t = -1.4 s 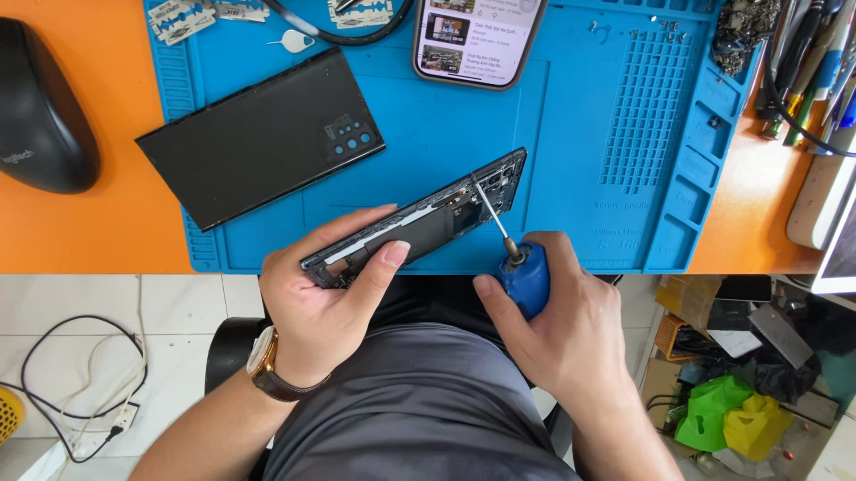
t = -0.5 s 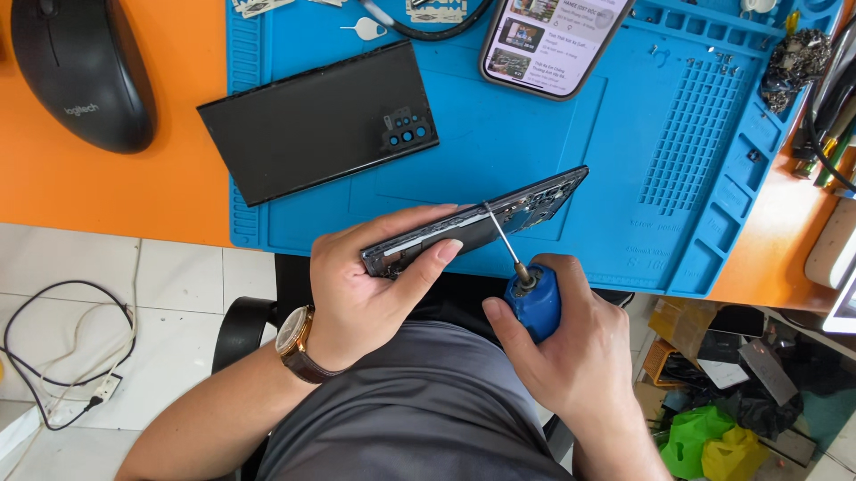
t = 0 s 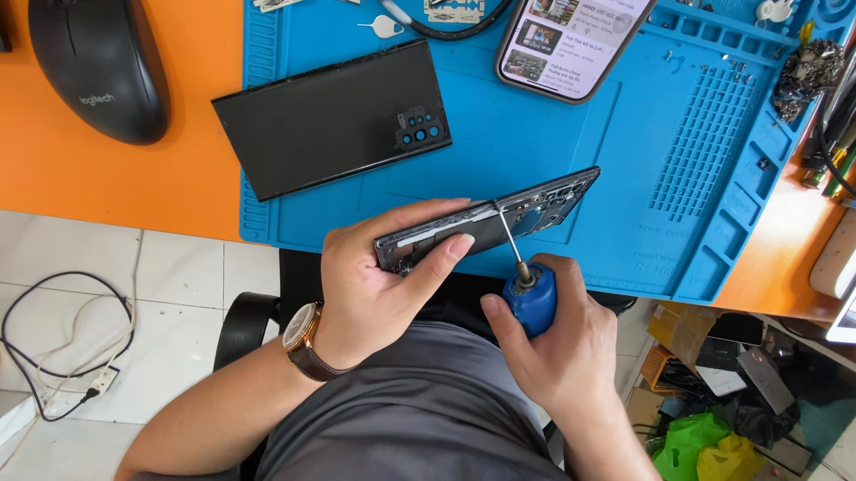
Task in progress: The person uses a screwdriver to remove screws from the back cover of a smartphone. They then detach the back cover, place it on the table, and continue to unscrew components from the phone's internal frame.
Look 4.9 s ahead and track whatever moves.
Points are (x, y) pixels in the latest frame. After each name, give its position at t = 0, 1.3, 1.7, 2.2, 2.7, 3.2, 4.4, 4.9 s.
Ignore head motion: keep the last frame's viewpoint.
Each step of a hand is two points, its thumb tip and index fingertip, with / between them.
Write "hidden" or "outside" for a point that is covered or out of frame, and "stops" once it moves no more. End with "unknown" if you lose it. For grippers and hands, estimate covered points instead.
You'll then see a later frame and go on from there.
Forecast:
opened smartphone with exposed internals: (492, 223) (498, 230) (496, 229) (492, 231) (488, 231) (487, 230) (474, 217) (485, 228)
blue electric screwdriver tool: (531, 297) (552, 316) (537, 319) (515, 321) (502, 327) (488, 328) (503, 310) (609, 339)
left hand: (467, 249)/(462, 212) (474, 262)/(473, 223) (468, 261)/(469, 222) (466, 263)/(468, 221) (462, 264)/(467, 224) (457, 262)/(466, 223) (449, 242)/(458, 196) (441, 254)/(460, 220)
right hand: (491, 304)/(532, 276) (509, 321)/(548, 300) (496, 328)/(532, 301) (473, 330)/(512, 300) (458, 338)/(500, 305) (443, 343)/(484, 307) (461, 321)/(502, 289) (569, 349)/(586, 310)

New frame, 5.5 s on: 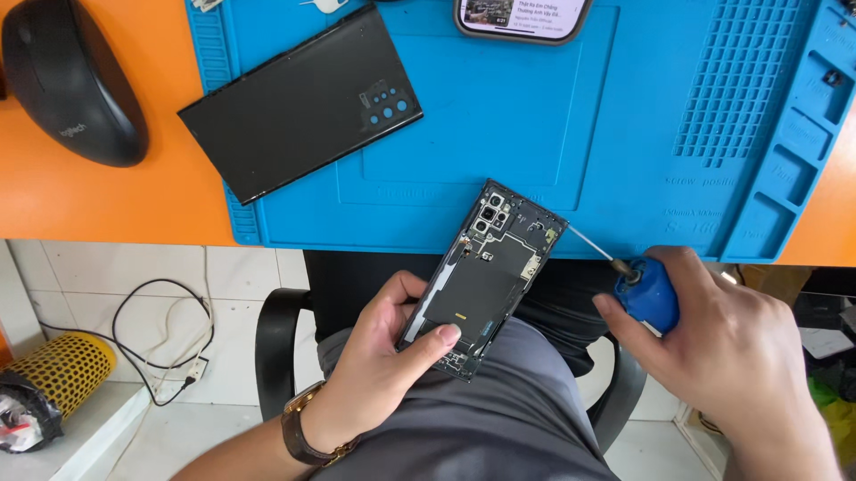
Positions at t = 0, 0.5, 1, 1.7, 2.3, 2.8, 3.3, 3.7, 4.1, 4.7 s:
opened smartphone with exposed internals: (481, 281) (483, 284) (516, 213) (548, 160) (537, 161) stops
blue electric screwdriver tool: (646, 294) (639, 290) (702, 271) (619, 317) (462, 322) (390, 393) (414, 389) (680, 279) (681, 285) (646, 348)
left hand: (455, 334)/(443, 316) (463, 326)/(473, 293) (474, 254)/(489, 229) (535, 168)/(453, 156) (374, 259)/(423, 297) (161, 366)/(265, 387) outside (459, 357)/(460, 373) (493, 277)/(501, 246) (527, 327)/(551, 262)
right hand: (605, 316)/(657, 282) (601, 315)/(652, 283) (668, 288)/(674, 264) (599, 349)/(583, 311) (432, 353)/(438, 295) (355, 452)/(358, 347) (379, 437)/(389, 384) (627, 279)/(684, 281) (639, 283)/(678, 284) (586, 373)/(632, 324)

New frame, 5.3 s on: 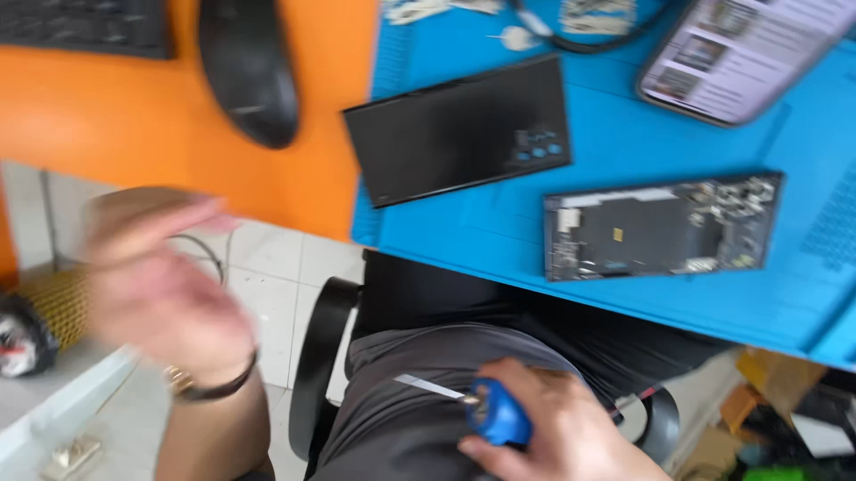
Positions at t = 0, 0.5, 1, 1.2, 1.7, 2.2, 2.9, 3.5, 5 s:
blue electric screwdriver tool: (498, 412) (520, 407) (518, 403) (530, 398) (517, 406) (543, 397) (613, 362) (623, 364) (583, 382)
black phone back cover: (459, 130) (459, 130) (459, 130) (459, 130) (470, 131) (507, 132) (612, 136) (579, 143) (603, 170)
left hand: (133, 290)/(212, 219) (407, 205)/(400, 194) (347, 198)/(343, 200) (191, 254)/(216, 278) (466, 214)/(436, 107) (479, 187)/(443, 166) (513, 206)/(658, 173) (479, 217)/(652, 182) (493, 272)/(647, 246)
right hand: (468, 454)/(478, 379) (488, 439)/(506, 376) (484, 434)/(502, 372) (495, 426)/(513, 372) (484, 438)/(500, 379) (509, 425)/(524, 373) (574, 374)/(616, 335) (583, 374)/(632, 336) (541, 397)/(584, 351)

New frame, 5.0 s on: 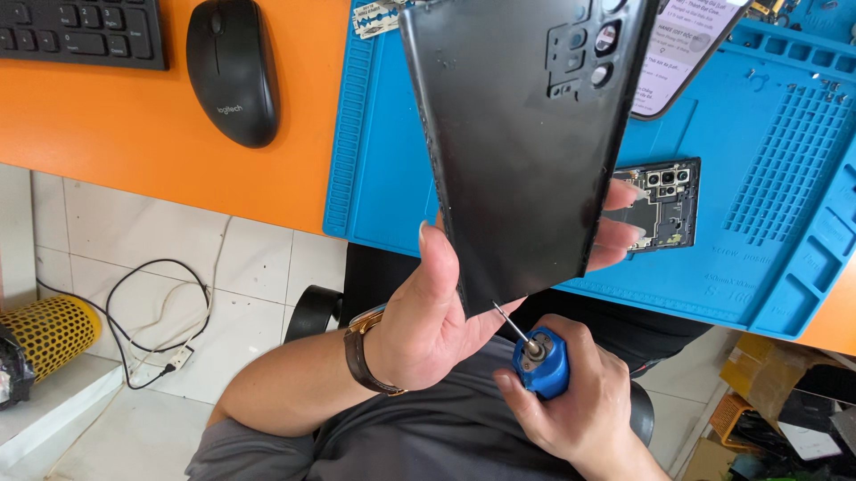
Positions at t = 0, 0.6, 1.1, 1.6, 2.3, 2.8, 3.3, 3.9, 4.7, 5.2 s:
blue electric screwdriver tool: (542, 363) (540, 421) (525, 416) (524, 412) (524, 401) (798, 418) outside (630, 360) (566, 348) (544, 356)
black phone back cover: (522, 147) (363, 150) (391, 147) (419, 141) (422, 190) (568, 230) (612, 353) (479, 149) (418, 150) (430, 137)
left hand: (424, 233)/(565, 211) (377, 235)/(402, 270) (356, 281)/(428, 312) (343, 316)/(428, 314) (437, 300)/(425, 328) (524, 250)/(449, 279) (600, 330)/(501, 350) (371, 227)/(549, 38) (291, 231)/(539, 81) (312, 203)/(545, 68)
right hand: (503, 379)/(542, 334) (491, 440)/(525, 383) (478, 429)/(516, 378) (476, 426)/(515, 378) (511, 408)/(509, 372) (737, 423)/(768, 369) (742, 345)/(806, 328) (628, 402)/(586, 333) (532, 363)/(557, 328) (507, 372)/(534, 333)

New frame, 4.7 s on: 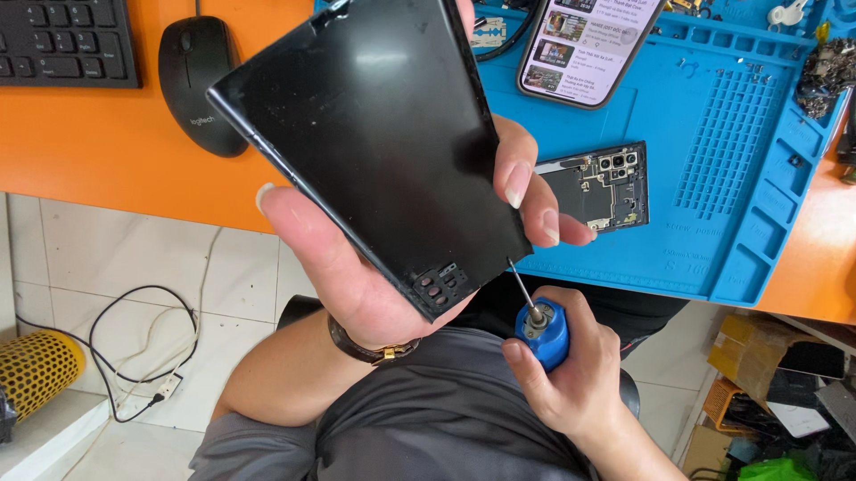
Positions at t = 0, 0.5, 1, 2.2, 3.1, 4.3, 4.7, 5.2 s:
blue electric screwdriver tool: (543, 333) (523, 343) (508, 354) (537, 331) (759, 305) (536, 322) (532, 329) (533, 332)
black phone back cover: (381, 147) (390, 133) (404, 141) (395, 168) (570, 295) (384, 140) (368, 146) (373, 143)
left hand: (265, 221)/(481, 79) (283, 194)/(487, 67) (283, 181)/(493, 44) (285, 245)/(433, 55) (543, 205)/(631, 248) (308, 243)/(528, 154) (302, 251)/(454, 145) (279, 250)/(417, 59)
right hand: (511, 349)/(534, 316) (489, 361)/(513, 323) (474, 374)/(499, 330) (503, 344)/(532, 312) (659, 287)/(719, 275) (505, 336)/(525, 309) (502, 344)/(521, 315) (501, 348)/(523, 313)

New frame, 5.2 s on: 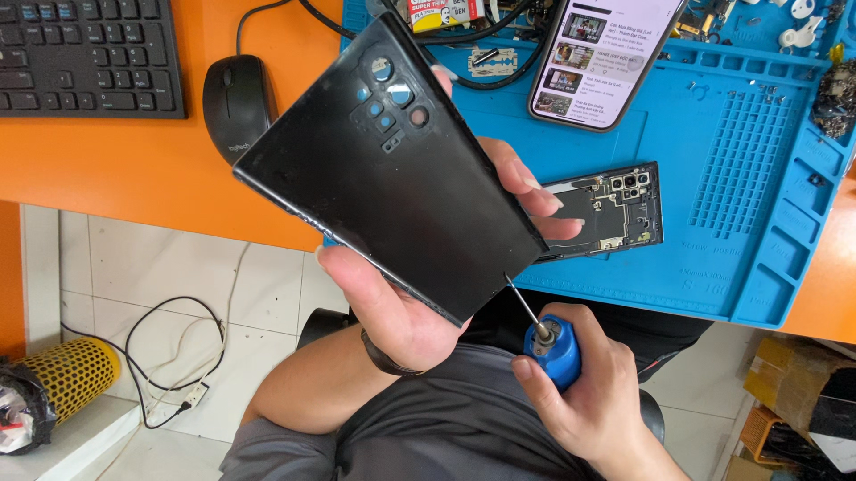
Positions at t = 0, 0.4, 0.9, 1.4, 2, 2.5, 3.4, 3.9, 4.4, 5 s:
blue electric screwdriver tool: (552, 350) (550, 355) (561, 361) (542, 362) (509, 365) (504, 362) (507, 367) (509, 373) stops
black phone back cover: (399, 174) (395, 170) (407, 171) (492, 194) (424, 190) (419, 195) (408, 243) (440, 267) (439, 278) (447, 272)
left hand: (315, 270)/(438, 96) (315, 267)/(440, 94) (315, 239)/(527, 205) (409, 220)/(484, 171) (347, 229)/(527, 131) (355, 243)/(524, 141) (367, 290)/(503, 227) (432, 332)/(562, 274) (466, 265)/(560, 292) (379, 283)/(524, 283)
right hand: (520, 365)/(542, 331) (516, 369)/(538, 336) (529, 379)/(549, 343) (508, 380)/(533, 336) (479, 387)/(491, 343) (475, 383)/(485, 338) (475, 393)/(496, 349) (474, 398)/(495, 358) stops

